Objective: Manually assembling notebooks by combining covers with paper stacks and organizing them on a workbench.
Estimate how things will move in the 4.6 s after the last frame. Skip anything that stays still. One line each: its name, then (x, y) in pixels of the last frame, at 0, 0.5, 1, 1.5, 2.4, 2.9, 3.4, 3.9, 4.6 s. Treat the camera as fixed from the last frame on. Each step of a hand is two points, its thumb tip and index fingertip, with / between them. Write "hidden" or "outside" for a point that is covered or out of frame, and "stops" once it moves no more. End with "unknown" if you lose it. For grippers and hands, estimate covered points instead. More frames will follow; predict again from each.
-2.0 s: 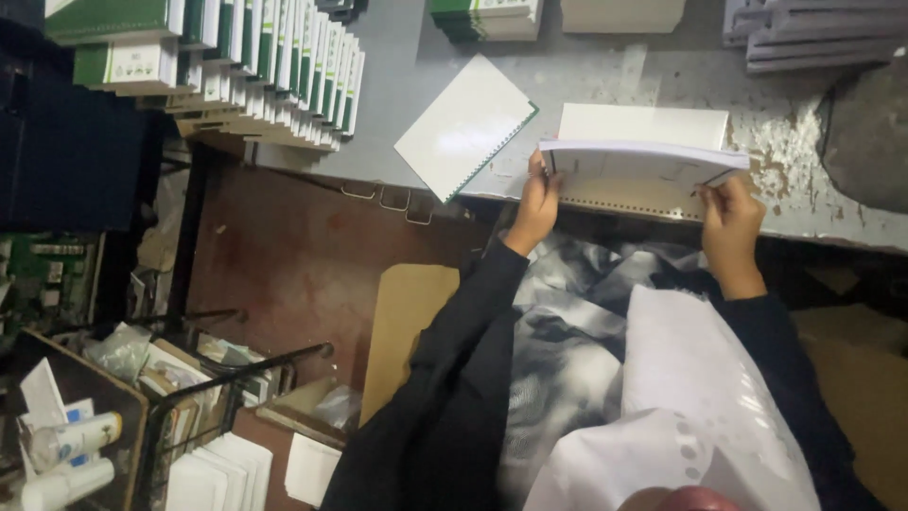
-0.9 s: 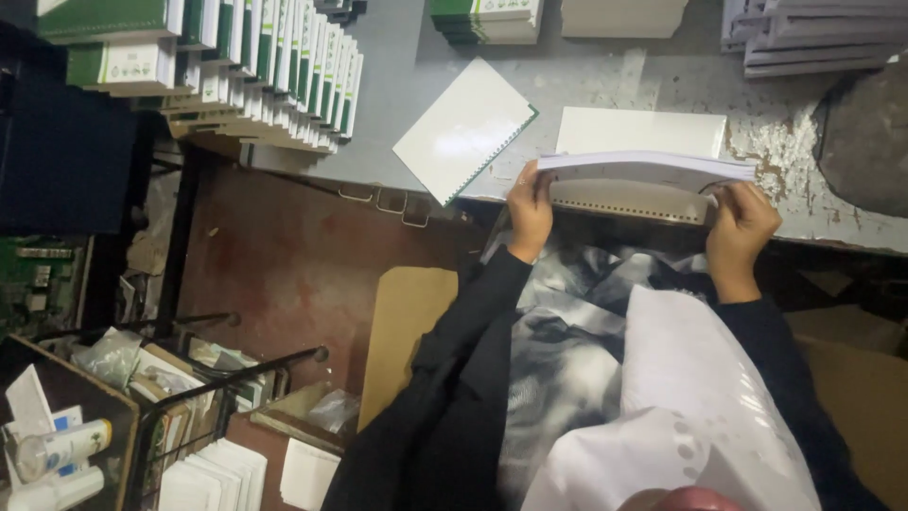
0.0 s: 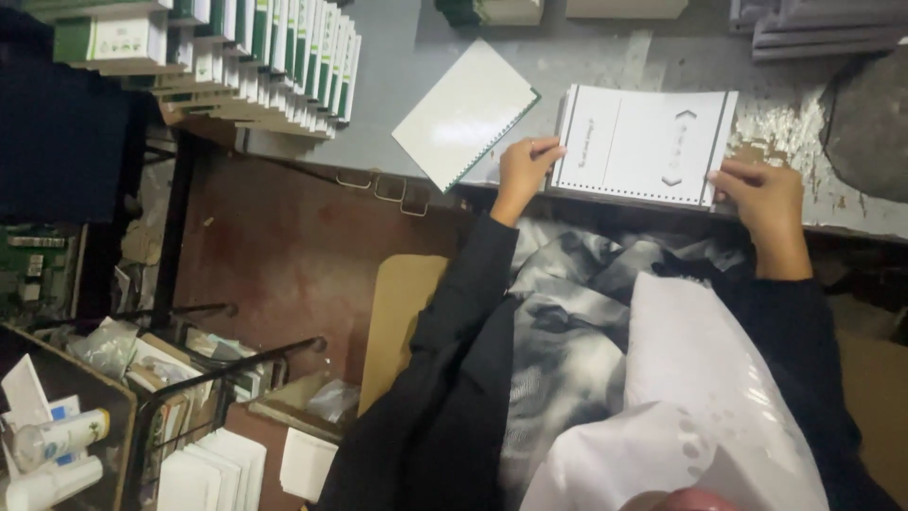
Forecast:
green and white notebook front cover: (465, 115) (465, 115) (465, 115) (465, 115) (576, 142) (642, 127) (648, 131) (647, 137) (647, 139)
left hand: (564, 148)/(558, 140) (557, 143)/(557, 139) (557, 143)/(558, 139) (509, 164)/(474, 124) (568, 206)/(553, 183) (553, 147)/(539, 123) (559, 152)/(555, 130) (554, 154)/(555, 135) (552, 159)/(557, 137)
right hand: (711, 173)/(714, 175) (728, 160)/(715, 172) (727, 161)/(715, 174) (747, 166)/(727, 171) (628, 217)/(648, 185) (709, 152)/(729, 121) (704, 155)/(735, 122) stops

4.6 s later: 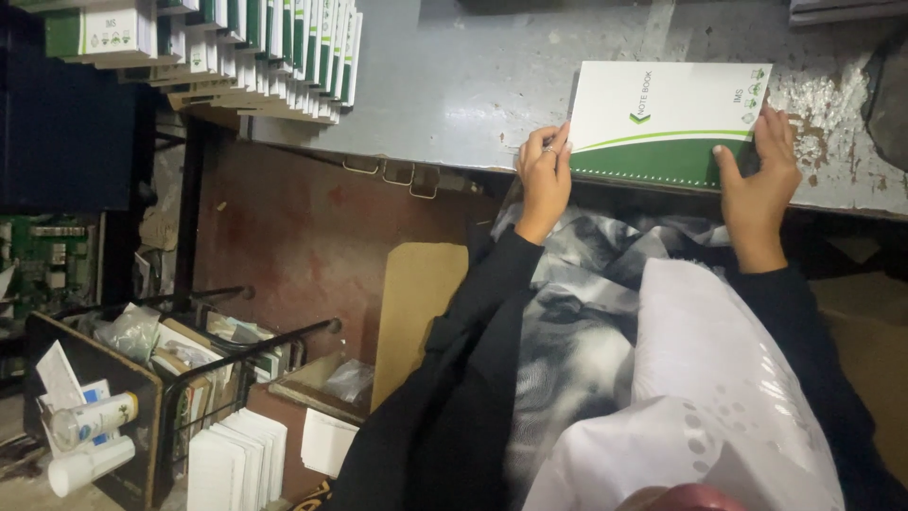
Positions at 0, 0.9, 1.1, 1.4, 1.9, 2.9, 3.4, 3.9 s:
stack of punched white pages: hidden hidden hidden hidden hidden (655, 140) (650, 148) (616, 174)
green and white notebook front cover: (667, 125) (661, 121) (661, 127) (660, 162) (658, 170) (693, 136) (682, 141) (683, 135)
left hand: (565, 147)/(570, 124) (550, 159)/(558, 144) (549, 167)/(558, 152) (552, 198)/(552, 182) (579, 200)/(579, 189) (577, 154)/(577, 135) (578, 151)/(573, 121) (574, 149)/(570, 119)
right hand: (724, 146)/(760, 110) (752, 165)/(821, 138) (748, 173)/(822, 148) (740, 208)/(812, 182) (725, 217)/(749, 208) (729, 162)/(750, 170) (723, 163)/(738, 158) (730, 161)/(707, 105)

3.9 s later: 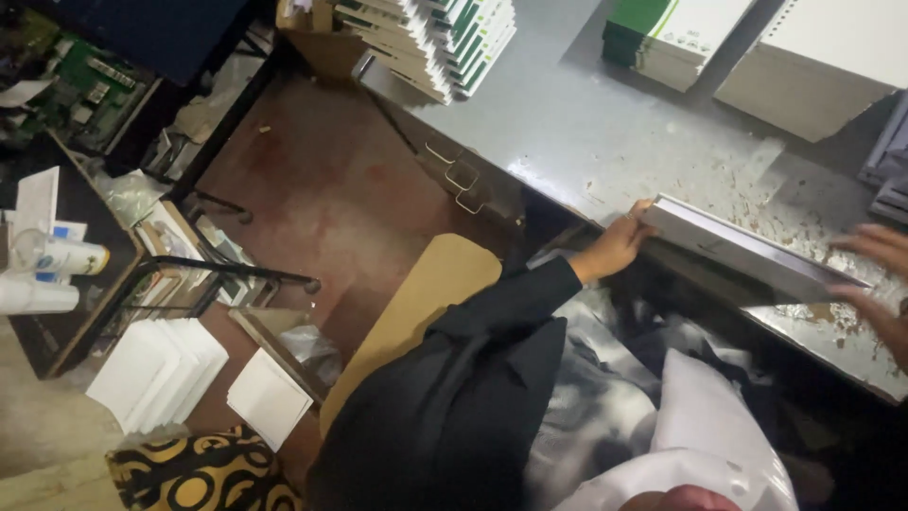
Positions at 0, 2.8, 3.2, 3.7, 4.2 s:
green and white notebook front cover: hidden hidden (648, 24) (567, 84) (586, 149)
left hand: (656, 225)/(663, 200) (336, 114)/(349, 102) (514, 130)/(500, 91) (518, 138)/(517, 127) (553, 195)/(552, 192)
right hand: (804, 292)/(808, 237) (683, 31)/outside (629, 80)/(621, 69) (780, 61)/(825, 2) (851, 109)/(843, 109)

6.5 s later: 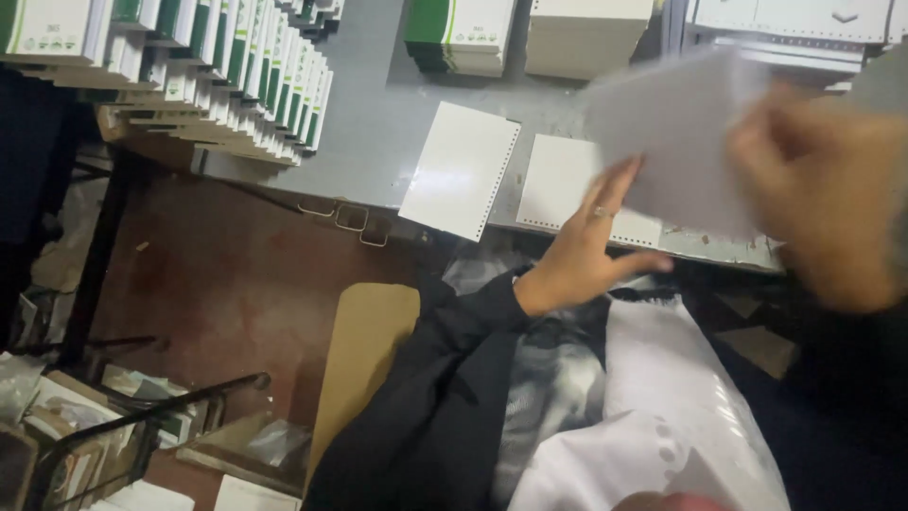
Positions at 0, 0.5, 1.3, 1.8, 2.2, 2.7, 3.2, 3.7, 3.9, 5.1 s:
stack of punched white pages: (678, 142) (572, 209) (590, 220) (612, 187) (609, 183) (612, 195) (617, 192) (611, 188) (615, 189) (607, 189)
left hand: (663, 259)/(635, 156) (517, 211)/(527, 212) (560, 215)/(538, 203) (551, 192)/(529, 174) (538, 186)/(531, 163) (534, 189)/(538, 171) (542, 182)/(549, 159) (534, 183)/(543, 170) (535, 186)/(543, 172) (529, 191)/(526, 173)
right hand: (721, 138)/(717, 127) (517, 246)/(517, 218) (635, 231)/(638, 220) (658, 216)/(676, 192) (655, 211)/(669, 190) (659, 221)/(657, 213) (667, 210)/(666, 182) (668, 216)/(665, 210) (666, 217)/(665, 214) (659, 219)/(659, 215)

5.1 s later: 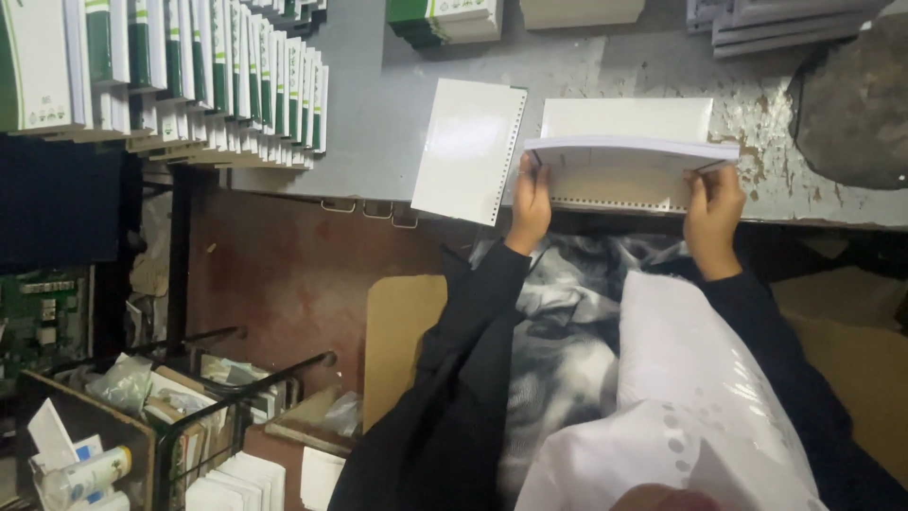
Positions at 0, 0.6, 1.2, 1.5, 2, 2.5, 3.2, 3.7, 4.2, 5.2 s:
green and white notebook front cover: (470, 150) (470, 150) (470, 150) (470, 150) (470, 150) (470, 150) (470, 150) (470, 150) (470, 150) (435, 139)
left hand: (542, 165)/(539, 143) (529, 162)/(536, 157) (548, 156)/(546, 147) (548, 151)/(547, 141) (543, 156)/(544, 146) (541, 157)/(546, 147) (540, 156)/(543, 148) (535, 154)/(543, 165) (538, 158)/(543, 150) (431, 204)/(428, 188)
right hand: (697, 175)/(697, 171) (704, 173)/(705, 178) (689, 179)/(706, 144) (697, 165)/(706, 169) (697, 166)/(703, 149) (699, 165)/(700, 157) (716, 166)/(704, 162) (714, 161)/(702, 168) (708, 169)/(705, 160) (632, 189)/(622, 176)

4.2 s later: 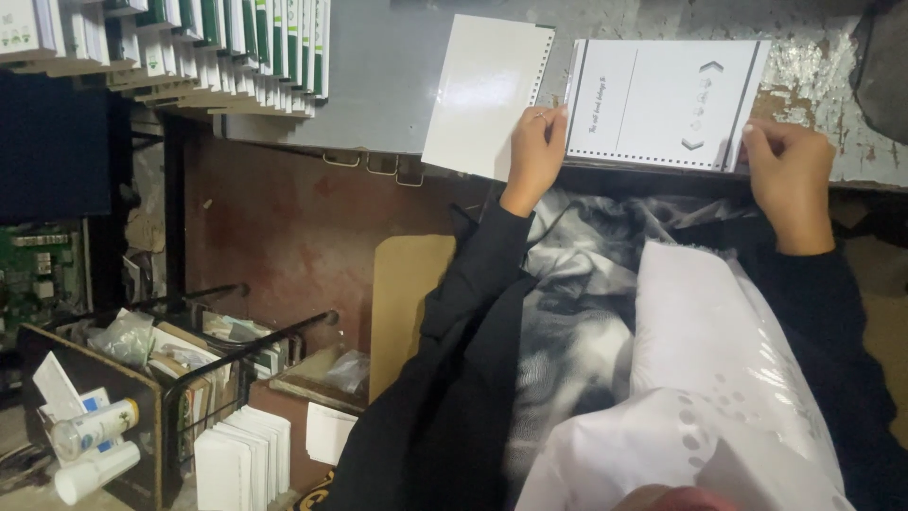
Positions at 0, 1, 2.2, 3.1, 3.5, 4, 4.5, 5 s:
green and white notebook front cover: (488, 98) (451, 89) (649, 116) (664, 106) (664, 106) (661, 104) (657, 120) (656, 152)
left hand: (561, 114)/(567, 105) (443, 163)/(439, 145) (561, 144)/(541, 116) (583, 125)/(561, 99) (581, 124)/(559, 99) (574, 129)/(561, 106) (557, 153)/(538, 129) (565, 170)/(575, 168)
right hand: (751, 130)/(747, 120) (669, 151)/(659, 135) (715, 138)/(738, 109) (722, 117)/(751, 104) (721, 114)/(757, 113) (729, 117)/(759, 87) (757, 146)/(791, 122) (731, 190)/(763, 180)

